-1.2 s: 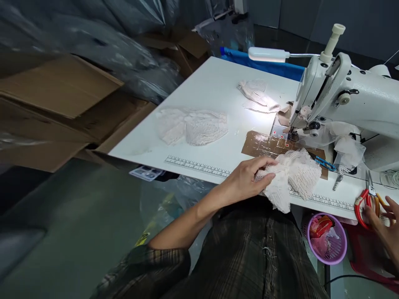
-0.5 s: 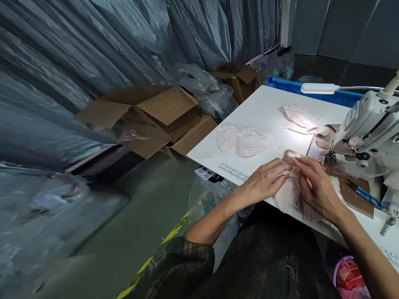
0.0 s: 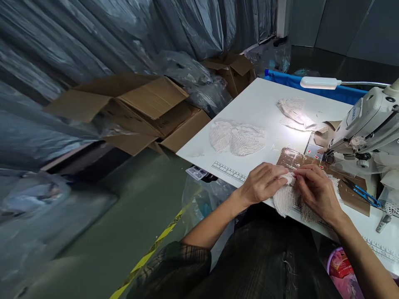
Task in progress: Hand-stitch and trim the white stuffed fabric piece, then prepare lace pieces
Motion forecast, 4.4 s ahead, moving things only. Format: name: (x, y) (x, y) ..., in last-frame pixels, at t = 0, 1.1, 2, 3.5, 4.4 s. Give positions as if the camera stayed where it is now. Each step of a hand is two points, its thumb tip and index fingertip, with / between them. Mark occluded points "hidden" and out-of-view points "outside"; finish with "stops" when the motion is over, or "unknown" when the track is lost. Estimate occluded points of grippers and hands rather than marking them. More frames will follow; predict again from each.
white stuffed lace fabric piece: (297, 191) (301, 193) (302, 194) (243, 130) (256, 129)
pale pink lace piece: (295, 114) (295, 114) (295, 114) (295, 114) (291, 105)
left hand: (285, 179)/(286, 181) (285, 191)/(289, 196) (289, 187)/(287, 189) (258, 135)/(260, 116) (283, 98)/(285, 98)
right hand: (297, 176)/(291, 175) (293, 183)/(290, 188) (294, 191)/(298, 161) (307, 181)/(300, 170) (314, 188)/(305, 185)

